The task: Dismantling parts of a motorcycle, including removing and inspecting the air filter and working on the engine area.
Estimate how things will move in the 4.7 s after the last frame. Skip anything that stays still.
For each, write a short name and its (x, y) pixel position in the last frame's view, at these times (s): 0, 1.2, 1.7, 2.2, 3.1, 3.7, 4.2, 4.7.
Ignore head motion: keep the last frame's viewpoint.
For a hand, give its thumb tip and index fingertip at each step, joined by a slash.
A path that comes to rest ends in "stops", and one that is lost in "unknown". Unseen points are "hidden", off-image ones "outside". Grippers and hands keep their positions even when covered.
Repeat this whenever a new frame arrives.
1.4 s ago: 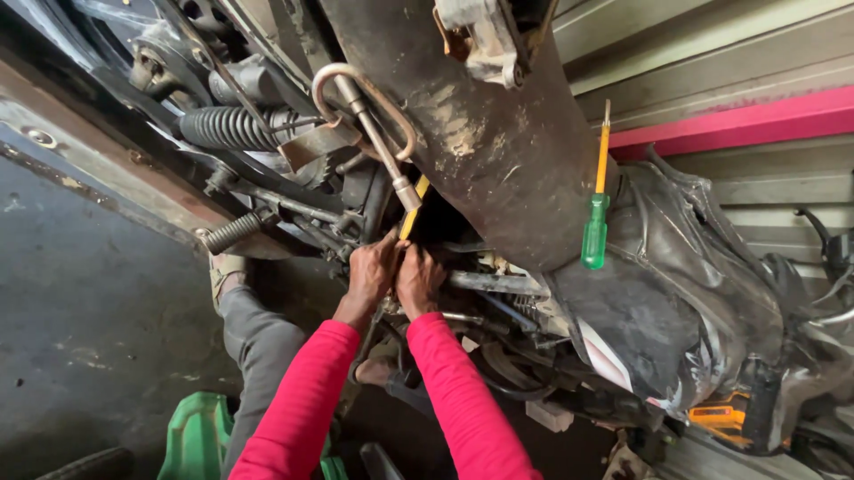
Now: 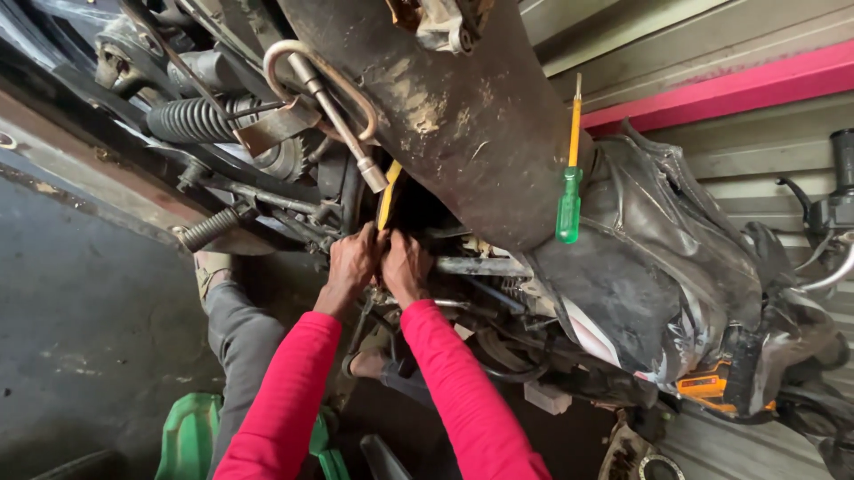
yellow air filter: (388, 197) (377, 195) (381, 188) (381, 187) (299, 275) (341, 350) (339, 382) (368, 402)
reddish-brown rag: hidden (422, 307) (391, 260) (395, 311) (401, 403) (383, 463) outside (417, 474)
left hand: (387, 232)/(374, 236) (384, 232)/(367, 228) (372, 237)/(370, 221) (378, 230)/(367, 212) (317, 333)/(322, 329) (345, 416)/(353, 418) (331, 419)/(342, 419) (357, 432)/(370, 424)
right hand: (386, 240)/(390, 238) (429, 271)/(432, 257) (372, 208)/(400, 205) (367, 199)/(397, 195) (416, 352)/(409, 348) (417, 407)/(407, 396) (415, 443)/(401, 438) (426, 437)/(442, 385)

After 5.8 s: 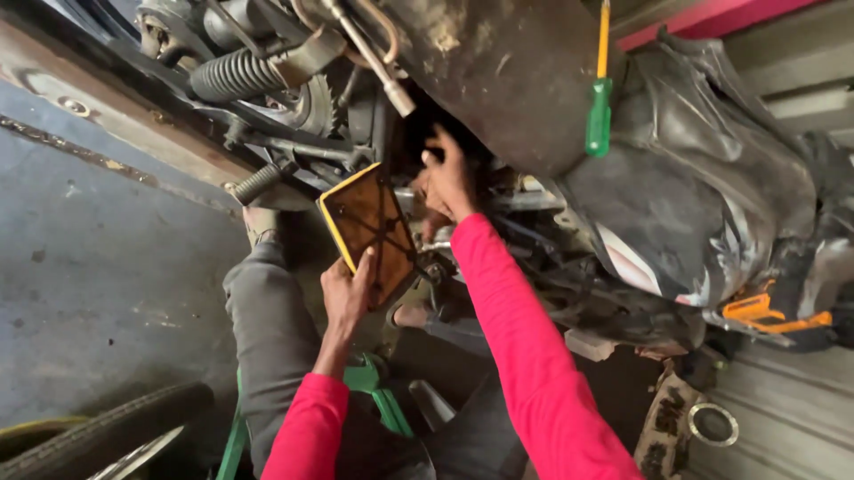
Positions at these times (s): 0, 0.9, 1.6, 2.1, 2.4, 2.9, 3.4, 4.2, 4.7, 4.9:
yellow air filter: (368, 235) (363, 231) (362, 231) (355, 225) (353, 219) (350, 221) (355, 217) (360, 222) (368, 222) (368, 224)
reddish-brown rag: (428, 211) (405, 126) (402, 158) (409, 235) (428, 302) (395, 317) (397, 311) (407, 317) (422, 310) (421, 303)
left hand: (370, 249)/(365, 270) (363, 245)/(362, 267) (363, 246)/(361, 266) (363, 245)/(356, 266) (361, 247)/(357, 258) (356, 255)/(356, 256) (361, 255)/(359, 265) (347, 251)/(353, 256) (354, 252)/(361, 254) (361, 256)/(363, 256)
right hand: (425, 154)/(433, 127) (440, 106)/(398, 91) (426, 120)/(409, 148) (414, 186)/(405, 174) (418, 266)/(417, 255) (400, 269)/(391, 270) (406, 264)/(396, 271) (421, 272)/(411, 259) (437, 262)/(429, 253) (436, 255)/(427, 247)

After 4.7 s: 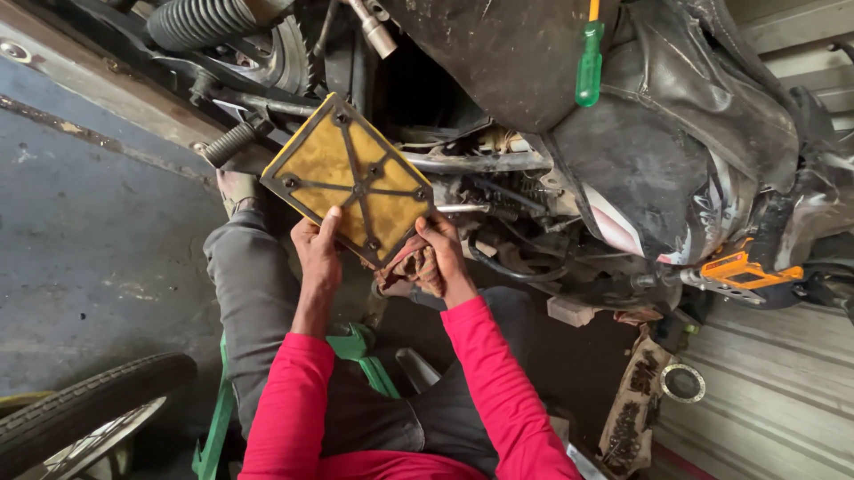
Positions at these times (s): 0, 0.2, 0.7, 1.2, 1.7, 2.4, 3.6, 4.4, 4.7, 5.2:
yellow air filter: (347, 180) (347, 182) (339, 155) (357, 135) (373, 109) (371, 106) (396, 110) (383, 100) stops
reddish-brown rag: (406, 269) (405, 263) (378, 254) (371, 251) (370, 232) (368, 232) (376, 238) hidden hidden hidden
left hand: (334, 211)/(341, 213) (341, 215)/(343, 215) (350, 198)/(346, 193) (368, 173)/(364, 165) (385, 143)/(377, 138) (384, 143)/(381, 135) (393, 150)/(372, 136) (393, 153)/(382, 146) (390, 153)/(379, 138) (396, 162)/(380, 142)
right hand: (420, 220)/(412, 211) (418, 213)/(410, 206) (393, 209)/(384, 201) (382, 202)/(382, 180) (384, 186)/(385, 165) (391, 171)/(363, 175) (396, 184)/(381, 208) (357, 127)/(359, 75) (353, 123)/(361, 77) (351, 121)/(364, 72)

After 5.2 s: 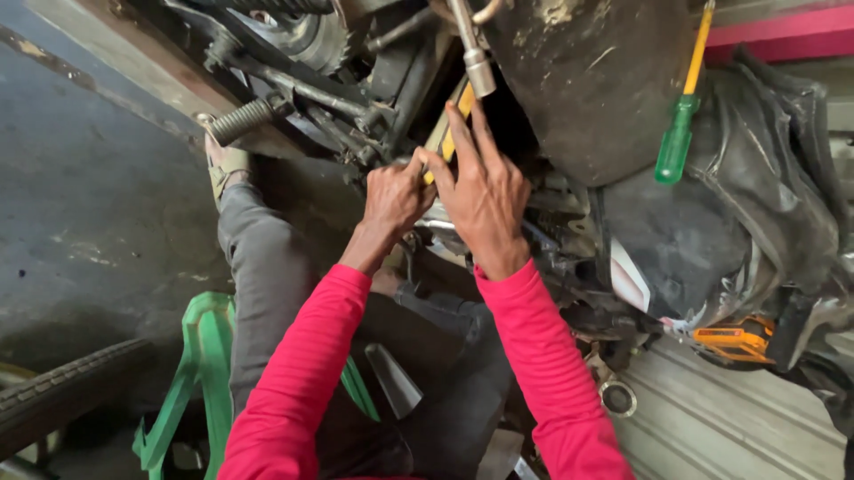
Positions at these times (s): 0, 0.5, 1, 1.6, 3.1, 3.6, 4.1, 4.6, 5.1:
yellow air filter: (451, 128) (453, 125) (449, 126) (443, 128) (448, 115) (431, 124) (440, 110) (441, 115) (428, 135)
left hand: (437, 182)/(425, 158) (436, 182)/(422, 155) (434, 177)/(423, 150) (434, 171)/(421, 151) (425, 165)/(426, 135) (419, 176)/(406, 150) (417, 166)/(417, 160) (420, 169)/(416, 159) (397, 187)/(402, 181)
right hand: (423, 151)/(452, 102) (419, 156)/(449, 105) (422, 145)/(451, 97) (423, 137)/(449, 89) (424, 135)/(448, 143) (406, 160)/(440, 141) (418, 150)/(435, 162) (419, 147)/(436, 155) (410, 170)/(424, 173)

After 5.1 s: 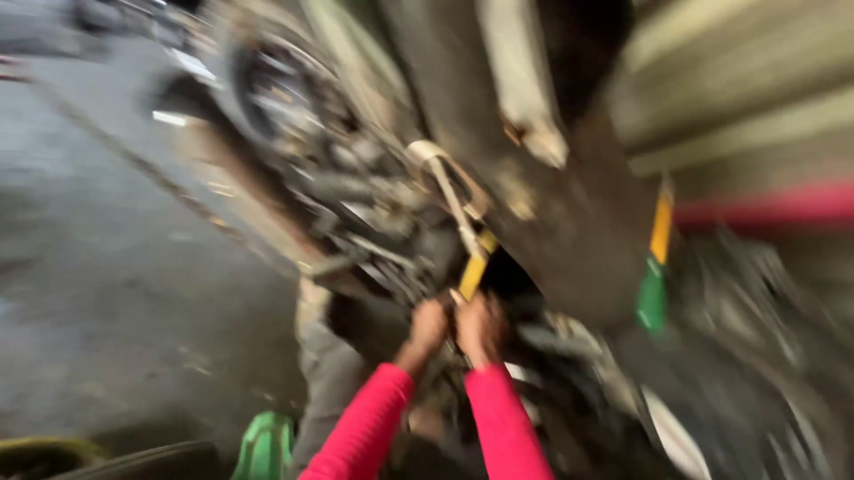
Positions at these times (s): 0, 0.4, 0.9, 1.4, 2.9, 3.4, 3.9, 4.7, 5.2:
yellow air filter: (475, 269) (481, 264) (483, 267) (486, 261) (485, 252) (485, 247) (483, 249) (473, 267) (471, 267)
reddish-brown rag: hidden hidden hidden (462, 322) (464, 306) (460, 299) (460, 300) hidden hidden
left hand: (447, 310)/(451, 306) (462, 302)/(459, 299) (462, 304)/(460, 302) (465, 308)/(463, 290) (459, 298)/(461, 290) (458, 295)/(462, 280) (459, 290)/(460, 285) (460, 295)/(450, 299) (458, 294)/(450, 305)
right hand: (456, 295)/(469, 299) (461, 296)/(474, 304) (462, 296)/(474, 307) (474, 276)/(504, 265) (471, 262)/(493, 251) (485, 249)/(500, 241) (485, 248)/(495, 247) (464, 300)/(470, 300) (462, 300)/(468, 302)

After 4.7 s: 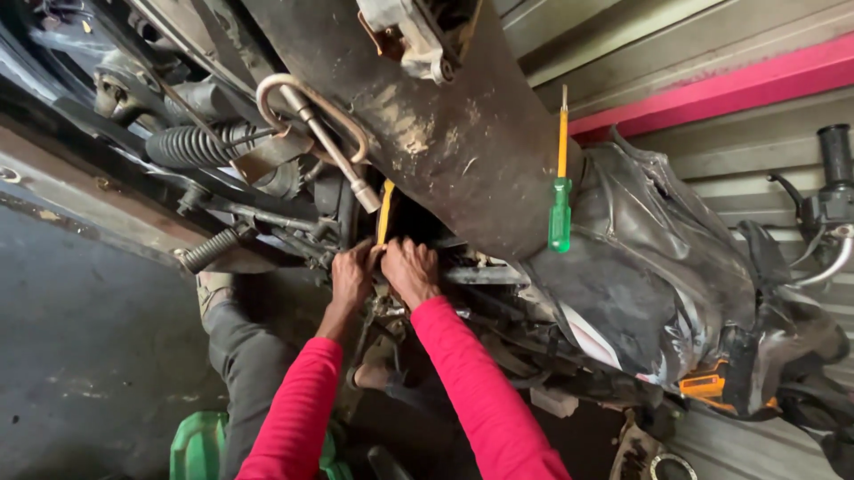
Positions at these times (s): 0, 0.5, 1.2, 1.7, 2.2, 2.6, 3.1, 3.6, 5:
yellow air filter: (384, 213) (382, 214) (389, 197) stops
reddish-brown rag: hidden hidden (402, 296) (379, 288) (395, 309) (396, 310) (401, 314) (402, 316) (421, 388)
left hand: (382, 245)/(373, 251) (379, 244)/(375, 256) (386, 261)/(377, 250) (372, 267)/(370, 284) (396, 283)/(389, 287) (404, 283)/(394, 287) (408, 286)/(393, 292) (410, 289)/(395, 294) (452, 365)/(429, 357)
right hand: (388, 248)/(395, 246) (387, 249)/(394, 249) (407, 245)/(398, 243) (391, 230)/(379, 222) (418, 183)/(421, 173) (431, 185)/(436, 184) (430, 190)/(433, 185) (392, 188)/(414, 175) (449, 371)/(437, 361)

